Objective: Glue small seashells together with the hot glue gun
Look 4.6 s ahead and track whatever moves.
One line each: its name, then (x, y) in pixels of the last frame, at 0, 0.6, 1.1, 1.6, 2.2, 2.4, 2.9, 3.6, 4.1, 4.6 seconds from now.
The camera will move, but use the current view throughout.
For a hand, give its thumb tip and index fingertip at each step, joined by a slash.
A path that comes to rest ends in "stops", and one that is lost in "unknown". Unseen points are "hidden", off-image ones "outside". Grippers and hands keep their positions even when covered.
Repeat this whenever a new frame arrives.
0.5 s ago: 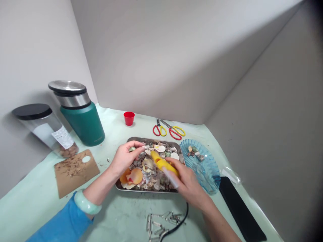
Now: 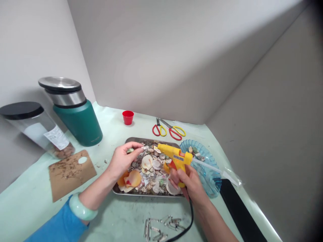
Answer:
yellow hot glue gun: (177, 159) (171, 164) (169, 164) stops
right hand: (177, 169)/(174, 170) (167, 174)/(166, 177) (166, 177)/(167, 182) (165, 176)/(167, 182) (165, 176)/(167, 183) (165, 177)/(167, 183) (165, 176)/(168, 183) (165, 177)/(167, 184) stops

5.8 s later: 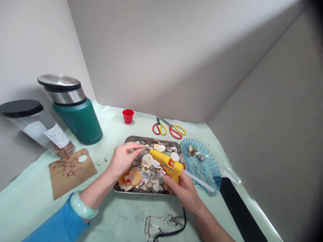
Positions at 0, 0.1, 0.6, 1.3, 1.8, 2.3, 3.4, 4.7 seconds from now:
yellow hot glue gun: (168, 164) (168, 164) (168, 164) (168, 164) (168, 164) (169, 163) (168, 165) (154, 180)
small metal hair clip: (145, 147) (145, 147) (145, 147) (145, 147) (145, 147) (145, 147) (145, 147) (156, 151)
left hand: (144, 149)/(146, 148) (143, 149)/(145, 148) (143, 149)/(146, 148) (143, 148)/(145, 147) (144, 148)/(145, 147) (144, 149)/(146, 148) (143, 149)/(146, 148) (151, 151)/(153, 150)
right hand: (164, 176)/(166, 182) (164, 175)/(166, 182) (164, 176)/(166, 183) (165, 176)/(165, 182) (164, 175)/(165, 181) (165, 175)/(167, 183) (164, 175)/(167, 183) (164, 157)/(161, 150)

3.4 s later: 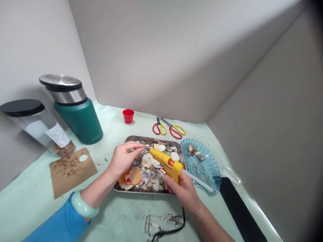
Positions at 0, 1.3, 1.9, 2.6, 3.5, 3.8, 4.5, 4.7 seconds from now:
yellow hot glue gun: (168, 164) (154, 180) (154, 180) (154, 180) (158, 180) (161, 181) (161, 173) (154, 170)
small metal hair clip: (145, 147) (156, 150) (159, 153) (159, 155) (173, 147) (176, 148) stops
small pale green seashell: hidden hidden hidden (149, 152) hidden hidden hidden (162, 162)
left hand: (143, 148)/(146, 148) (151, 150)/(153, 150) (156, 155)/(157, 155) (151, 148)/(154, 149) (157, 184)/(160, 183) (154, 183)/(158, 191) (158, 181)/(156, 190) (160, 166)/(157, 170)
right hand: (164, 174)/(166, 182) (164, 156)/(161, 150) (164, 156)/(161, 155) (162, 156)/(161, 160) (177, 147)/(176, 150) (181, 147)/(181, 150) stops

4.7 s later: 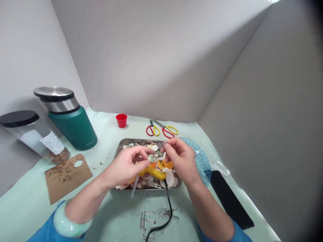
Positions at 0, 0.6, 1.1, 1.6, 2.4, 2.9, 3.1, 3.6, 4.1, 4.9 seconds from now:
small metal hair clip: (161, 145) (150, 153) (151, 153) (151, 152) (152, 152) (153, 152) (153, 152) (151, 151) (155, 151) (154, 148)
small pale green seashell: (151, 158) (144, 150) (147, 150) (148, 150) (149, 150) (152, 149) (152, 149) (149, 149) stops
left hand: (149, 162)/(147, 166) (145, 145)/(146, 143) (147, 147)/(149, 145) (149, 149)/(150, 146) (149, 151)/(151, 147) (149, 153)/(152, 148) (148, 153)/(153, 150) (149, 152)/(149, 146) (146, 149)/(148, 143) (143, 148)/(148, 145)
right hand: (165, 145)/(166, 148) (152, 151)/(155, 155) (153, 151)/(155, 156) (153, 151)/(155, 156) (154, 153)/(154, 157) (156, 155)/(154, 156) (157, 155)/(153, 155) (156, 155)/(152, 152) (160, 151)/(159, 152) (159, 146)/(158, 149)

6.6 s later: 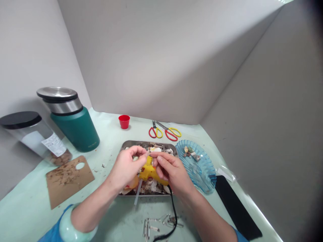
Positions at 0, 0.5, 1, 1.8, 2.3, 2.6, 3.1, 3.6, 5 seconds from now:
small metal hair clip: (149, 154) (151, 154) (154, 160) (158, 166) (157, 165) (157, 162) (153, 162) (151, 159) (153, 161)
small pale green seashell: (135, 159) (138, 162) (140, 165) (139, 166) (139, 166) (139, 164) (140, 160) (141, 156) (152, 159)
left hand: (148, 155)/(148, 157) (149, 155)/(148, 158) (158, 163)/(152, 169) (156, 165)/(156, 166) (154, 164)/(155, 166) (154, 163)/(159, 165) (148, 159)/(153, 163) (139, 139)/(149, 149) (155, 158)/(159, 153)
right hand: (158, 157)/(151, 155) (160, 157)/(153, 156) (160, 155)/(158, 162) (159, 164)/(159, 170) (161, 163)/(161, 170) (158, 161)/(159, 167) (158, 162)/(160, 172) (154, 160)/(153, 161) (154, 165)/(153, 157)

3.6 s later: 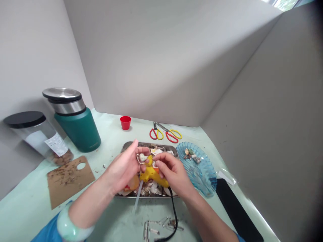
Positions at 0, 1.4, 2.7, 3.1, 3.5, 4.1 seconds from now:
small metal hair clip: (152, 160) (155, 163) (157, 159) (159, 158) (161, 158) (194, 153)
small pale green seashell: (143, 157) (154, 160) (154, 158) (155, 158) (160, 159) (188, 151)
left hand: (141, 141)/(150, 150) (156, 160)/(161, 155) (157, 162)/(155, 155) (154, 161)/(156, 152) (153, 163)/(159, 153) (153, 162)/(155, 163)
right hand: (155, 162)/(154, 163) (156, 166)/(154, 159) (157, 162)/(156, 157) (163, 157)/(160, 156) (166, 157)/(163, 160) (199, 153)/(197, 156)

